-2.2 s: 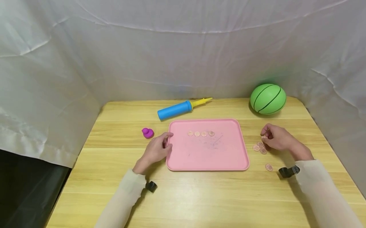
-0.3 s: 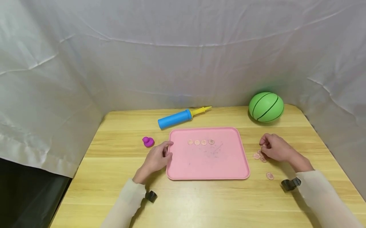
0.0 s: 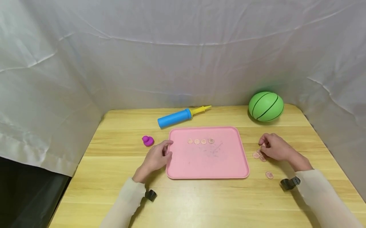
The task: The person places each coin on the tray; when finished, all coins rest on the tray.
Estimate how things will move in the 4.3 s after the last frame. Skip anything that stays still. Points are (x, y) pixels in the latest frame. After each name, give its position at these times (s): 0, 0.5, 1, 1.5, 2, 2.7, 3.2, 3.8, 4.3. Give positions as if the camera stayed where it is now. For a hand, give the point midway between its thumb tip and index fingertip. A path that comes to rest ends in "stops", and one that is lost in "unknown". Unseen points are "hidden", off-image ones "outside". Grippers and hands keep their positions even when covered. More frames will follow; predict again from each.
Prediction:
copper coin: (263, 146) (262, 145) (262, 145) (262, 144) (261, 144) (247, 140) (227, 139) (217, 139) (217, 140)
right hand: (262, 147) (261, 147) (261, 143) (261, 142) (260, 143) (248, 137) (228, 138) (218, 139) (217, 140)

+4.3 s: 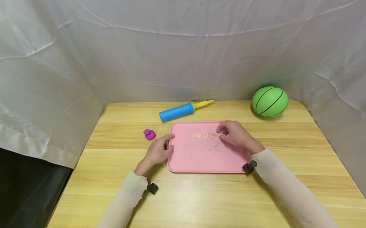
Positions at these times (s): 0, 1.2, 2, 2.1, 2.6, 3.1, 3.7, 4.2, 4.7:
right hand: (219, 135) (239, 133) (255, 148) stops

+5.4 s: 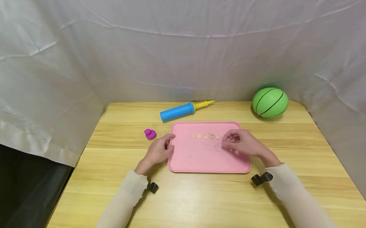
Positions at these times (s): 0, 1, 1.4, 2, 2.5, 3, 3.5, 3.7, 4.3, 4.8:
copper coin: (222, 143) (193, 141) stops
right hand: (224, 144) (193, 140) (194, 134) (217, 129) (245, 130) (264, 141) (268, 152) (267, 151) (268, 148) (269, 146)

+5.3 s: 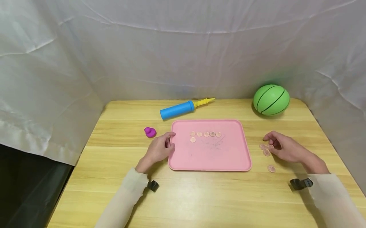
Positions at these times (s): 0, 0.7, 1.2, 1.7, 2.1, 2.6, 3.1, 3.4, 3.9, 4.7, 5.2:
copper coin: (270, 146) (262, 143) (242, 140) (222, 137) (209, 139) (201, 138) stops
right hand: (267, 145) (262, 144) (244, 142) (225, 138) (210, 139) (202, 138) (202, 137) (206, 134) (224, 137) (258, 143) (264, 150)

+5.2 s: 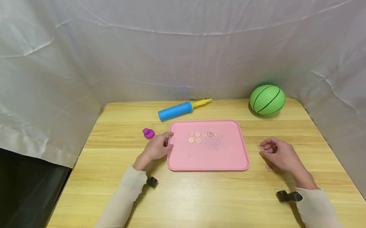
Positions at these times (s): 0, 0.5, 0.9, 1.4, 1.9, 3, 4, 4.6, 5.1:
copper coin: hidden (263, 151) (263, 150) (261, 150) (252, 139) (206, 140) stops
right hand: (261, 149) (263, 149) (264, 150) (261, 151) (253, 139) (209, 139) (227, 141) (252, 139) (259, 142)

